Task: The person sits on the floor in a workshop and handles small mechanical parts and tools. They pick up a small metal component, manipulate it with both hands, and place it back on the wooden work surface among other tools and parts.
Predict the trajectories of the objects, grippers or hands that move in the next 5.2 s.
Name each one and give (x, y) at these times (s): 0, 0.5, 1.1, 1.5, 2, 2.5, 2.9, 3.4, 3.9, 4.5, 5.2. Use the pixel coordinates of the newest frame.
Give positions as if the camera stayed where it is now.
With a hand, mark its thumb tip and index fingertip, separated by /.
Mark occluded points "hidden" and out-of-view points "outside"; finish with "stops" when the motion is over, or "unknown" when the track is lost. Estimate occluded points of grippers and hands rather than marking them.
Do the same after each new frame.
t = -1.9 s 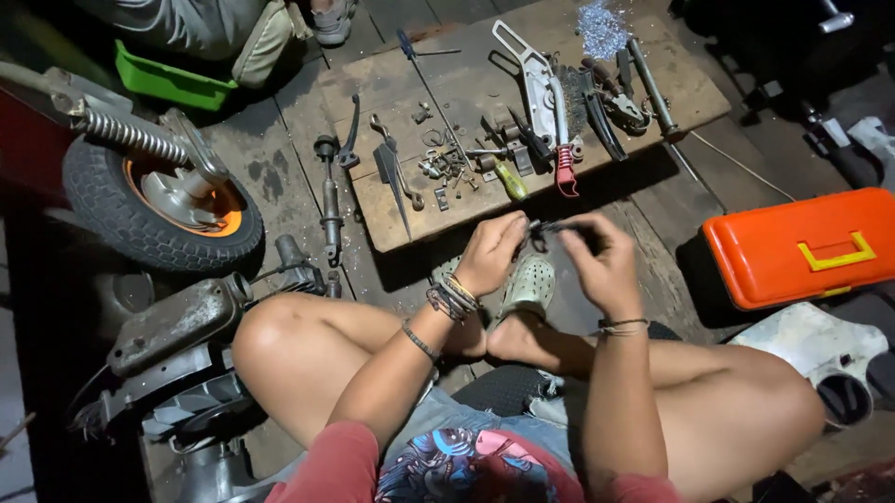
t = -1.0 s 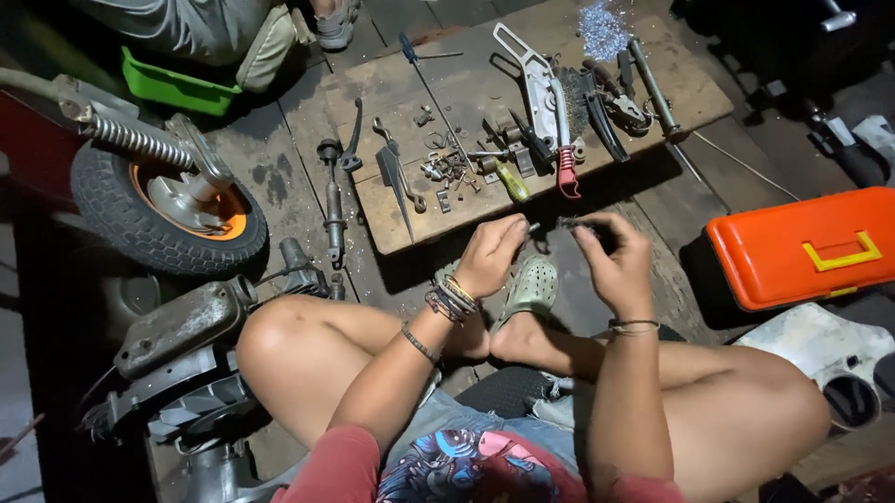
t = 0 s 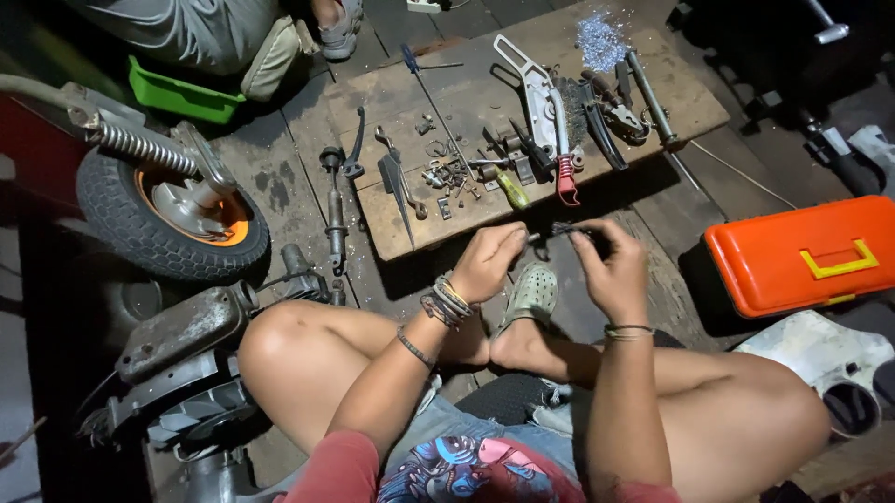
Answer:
small dark folded piece: (566, 229) (552, 242) (557, 229) (541, 238) (567, 231) (538, 244) (550, 242) (568, 228) (543, 233) stops
right hand: (581, 239)/(578, 230) (566, 246)/(561, 238) (568, 237)/(565, 229) (553, 244)/(550, 234) (581, 240)/(578, 230) (549, 252)/(549, 242) (557, 242)/(552, 233) (580, 236)/(578, 228) (555, 238)/(554, 229) (550, 241)/(548, 232) (551, 242)/(547, 234)

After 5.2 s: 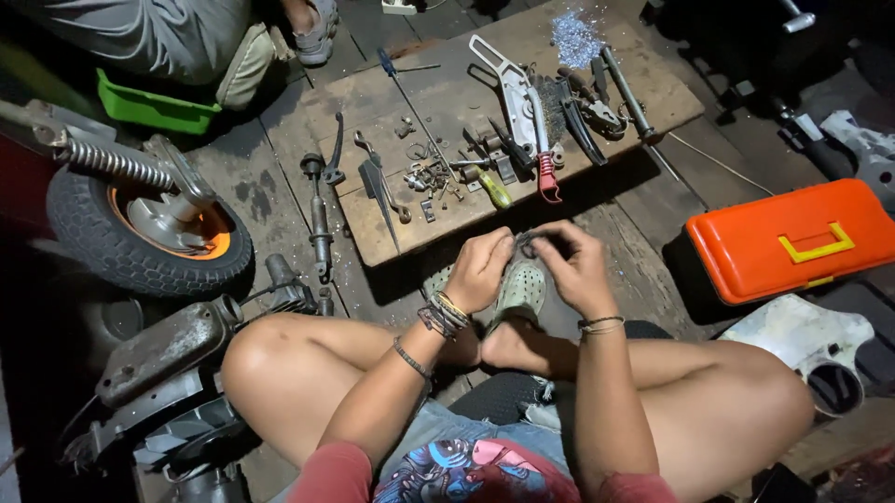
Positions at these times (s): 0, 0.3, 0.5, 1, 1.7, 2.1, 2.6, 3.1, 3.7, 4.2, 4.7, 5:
small dark folded piece: (530, 239) (528, 239) (549, 228) (528, 236) (531, 233) (545, 224) (533, 240) (541, 229) (529, 239) (549, 227) (527, 246) (534, 244)
right hand: (536, 242)/(533, 234) (538, 241)/(536, 234) (558, 234)/(556, 228) (539, 240)/(534, 231) (545, 235)/(541, 227) (559, 236)/(557, 227) (546, 244)/(542, 234) (557, 238)/(554, 229) (539, 241)/(537, 232) (560, 238)/(558, 229) (537, 248)/(532, 238) (547, 248)/(544, 239)

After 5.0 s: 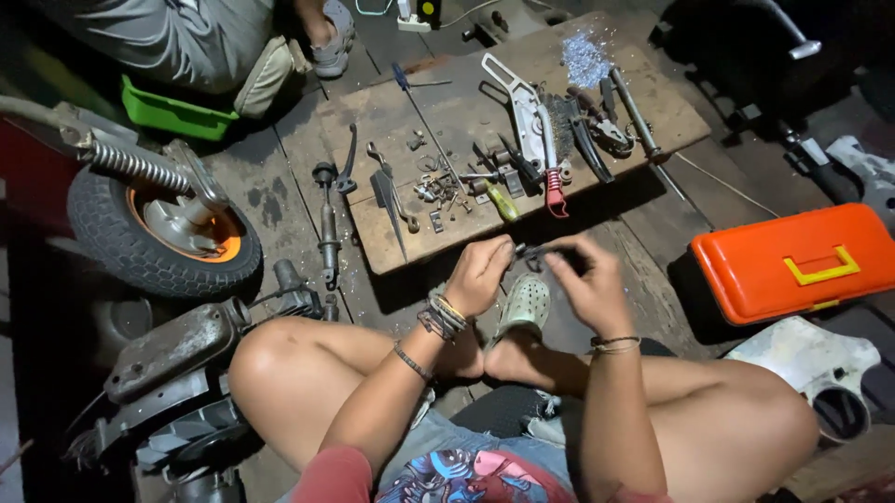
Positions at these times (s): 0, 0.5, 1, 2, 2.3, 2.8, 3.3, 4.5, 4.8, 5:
small dark folded piece: (538, 253) (551, 234) (545, 241) (540, 243) (545, 242) (532, 249) (542, 244) (542, 239) (534, 247) (536, 248)
right hand: (552, 257)/(549, 249) (565, 245)/(563, 237) (553, 248)/(550, 240) (551, 249)/(549, 241) (554, 250)/(552, 242) (542, 251)/(539, 244) (552, 252)/(551, 243) (556, 249)/(553, 239) (545, 253)/(542, 244) (545, 253)/(543, 244)

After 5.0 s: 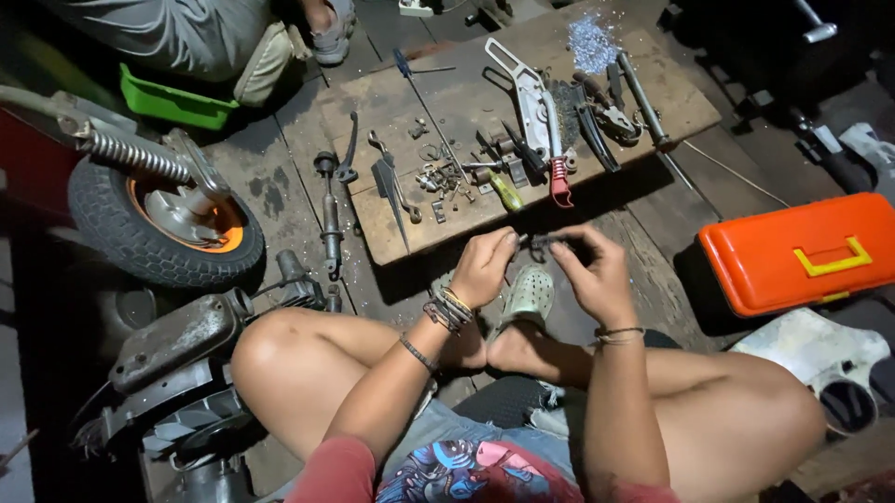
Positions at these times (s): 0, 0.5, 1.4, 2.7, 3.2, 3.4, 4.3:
small dark folded piece: (544, 242) (548, 235) (543, 242) (589, 186) (581, 211) (553, 218) (528, 237)
small silver metal pin: (523, 238) (530, 243) hidden hidden (553, 229) (546, 228) (512, 225)
left hand: (509, 236)/(505, 261) (516, 240)/(510, 266) (525, 233)/(519, 261) (547, 191)/(538, 197) (547, 226)/(544, 227) (536, 217)/(541, 226) (508, 221)/(508, 245)
right hand: (553, 246)/(552, 237) (561, 240)/(561, 231) (551, 249)/(550, 240) (613, 166)/(599, 173) (588, 206)/(588, 205) (560, 228)/(566, 221) (534, 244)/(535, 240)

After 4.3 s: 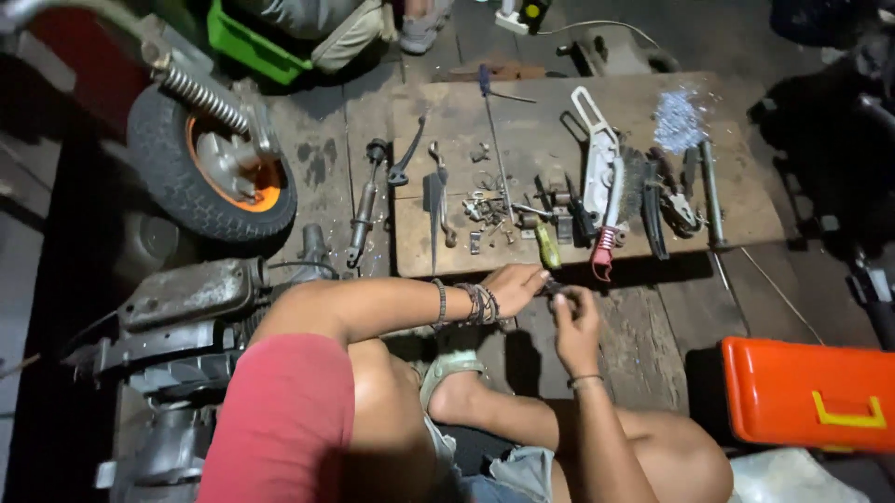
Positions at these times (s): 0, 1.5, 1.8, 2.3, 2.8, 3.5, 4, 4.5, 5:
small dark folded piece: (555, 289) (667, 296) (662, 297) (665, 256) (702, 204) hidden hidden hidden hidden
small silver metal pin: (545, 275) hidden hidden hidden hidden hidden (609, 214) (623, 228) (602, 243)
left hand: (543, 271)/(534, 294) (638, 260)/(626, 283) (638, 263)/(629, 279) (601, 222)/(593, 234) (610, 209)/(602, 221) (604, 194)/(597, 209) (606, 210)/(603, 227) (616, 228)/(610, 246) (549, 186)/(539, 193)
right hand: (559, 298)/(561, 294) (670, 305)/(668, 301) (662, 303)/(664, 300) (654, 262)/(679, 248) (697, 217)/(702, 208) (695, 207)/(708, 209) (604, 231)/(621, 202) (624, 237)/(634, 226) (583, 238)/(594, 230)

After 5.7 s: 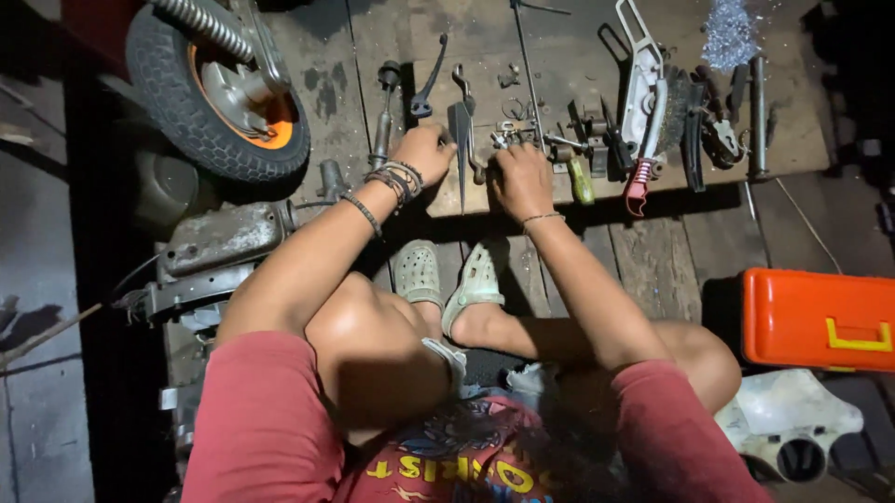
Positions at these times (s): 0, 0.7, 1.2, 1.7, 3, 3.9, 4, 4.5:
wire brush with red handle: (654, 144) (654, 144) (654, 144) (654, 144) (663, 135) (769, 128) (763, 126) (757, 120)
left hand: (451, 146)/(444, 144) (470, 162)/(464, 150) (477, 168)/(472, 155) (487, 173)/(489, 152) (541, 168)/(556, 139) (556, 163)/(575, 133) (557, 167)/(573, 138) (519, 136)/(529, 102)
right hand: (495, 181)/(500, 163) (500, 186)/(504, 169) (499, 187)/(503, 169) (517, 185)/(528, 177) (641, 180)/(672, 160) (775, 147)/(792, 145) (766, 150)/(782, 148) (770, 158)/(768, 143)

